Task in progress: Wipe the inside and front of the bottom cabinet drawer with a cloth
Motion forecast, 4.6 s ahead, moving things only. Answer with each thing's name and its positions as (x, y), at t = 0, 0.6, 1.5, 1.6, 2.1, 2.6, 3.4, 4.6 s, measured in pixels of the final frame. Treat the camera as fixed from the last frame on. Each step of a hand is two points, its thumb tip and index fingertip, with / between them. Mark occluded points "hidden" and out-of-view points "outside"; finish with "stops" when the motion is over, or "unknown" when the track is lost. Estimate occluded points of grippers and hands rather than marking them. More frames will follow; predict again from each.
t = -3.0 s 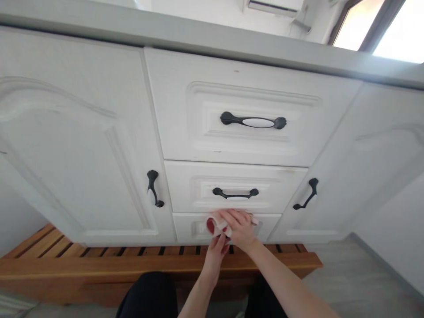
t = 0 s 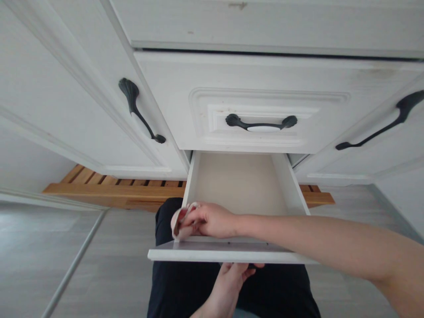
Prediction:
pink cloth with red pattern: (182, 223) (194, 157) (265, 166) (286, 208) (201, 158) (194, 208) hidden (213, 155)
white drawer with black handle: (238, 216) (235, 217) (239, 214) (240, 213) (235, 220) (240, 226) (236, 220) (243, 219)
left hand: (248, 254)/(255, 258) (246, 259)/(254, 273) (246, 256)/(255, 271) (246, 256)/(255, 271) (249, 255)/(255, 267) (253, 255)/(252, 261) (247, 258)/(249, 257) (250, 256)/(253, 267)
right hand: (193, 222)/(180, 225) (194, 155)/(194, 154) (266, 173)/(267, 173) (268, 186)/(268, 188) (203, 154)/(202, 158) (197, 220)/(194, 212) unknown

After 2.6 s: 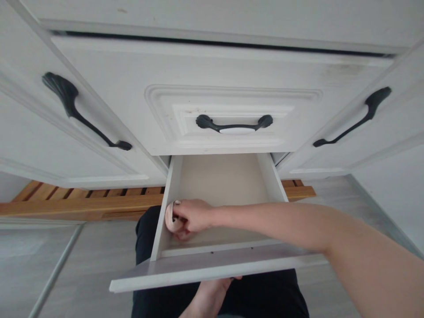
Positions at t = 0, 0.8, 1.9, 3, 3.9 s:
pink cloth with red pattern: (174, 218) hidden (194, 158) (204, 159) (215, 178)
white drawer with black handle: (222, 234) (220, 226) (225, 226) stops

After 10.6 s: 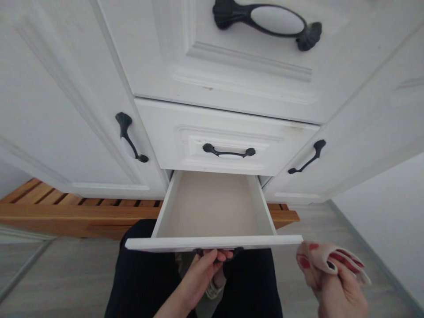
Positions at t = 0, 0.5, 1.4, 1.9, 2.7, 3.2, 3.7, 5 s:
pink cloth with red pattern: (328, 263) (274, 229) (197, 180) (173, 181) (251, 190) (199, 182) (171, 194) (190, 198)
white drawer with black handle: (215, 219) (217, 191) (215, 187) stops
left hand: (215, 250)/(221, 260) (217, 196)/(221, 200) (199, 215)/(206, 217) (198, 229)/(199, 229) (201, 236)/(202, 236) (203, 237)/(203, 237) (201, 238)/(202, 237) (199, 239)/(200, 238)

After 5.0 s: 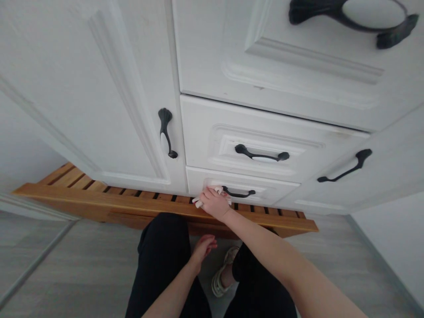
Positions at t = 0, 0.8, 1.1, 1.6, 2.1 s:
pink cloth with red pattern: (209, 196) (263, 203) (287, 189) (229, 218) (206, 201)
right hand: (201, 200)/(202, 198) (266, 206)/(259, 202) (284, 190)/(284, 184) (227, 221)/(224, 219) (205, 205)/(200, 201)

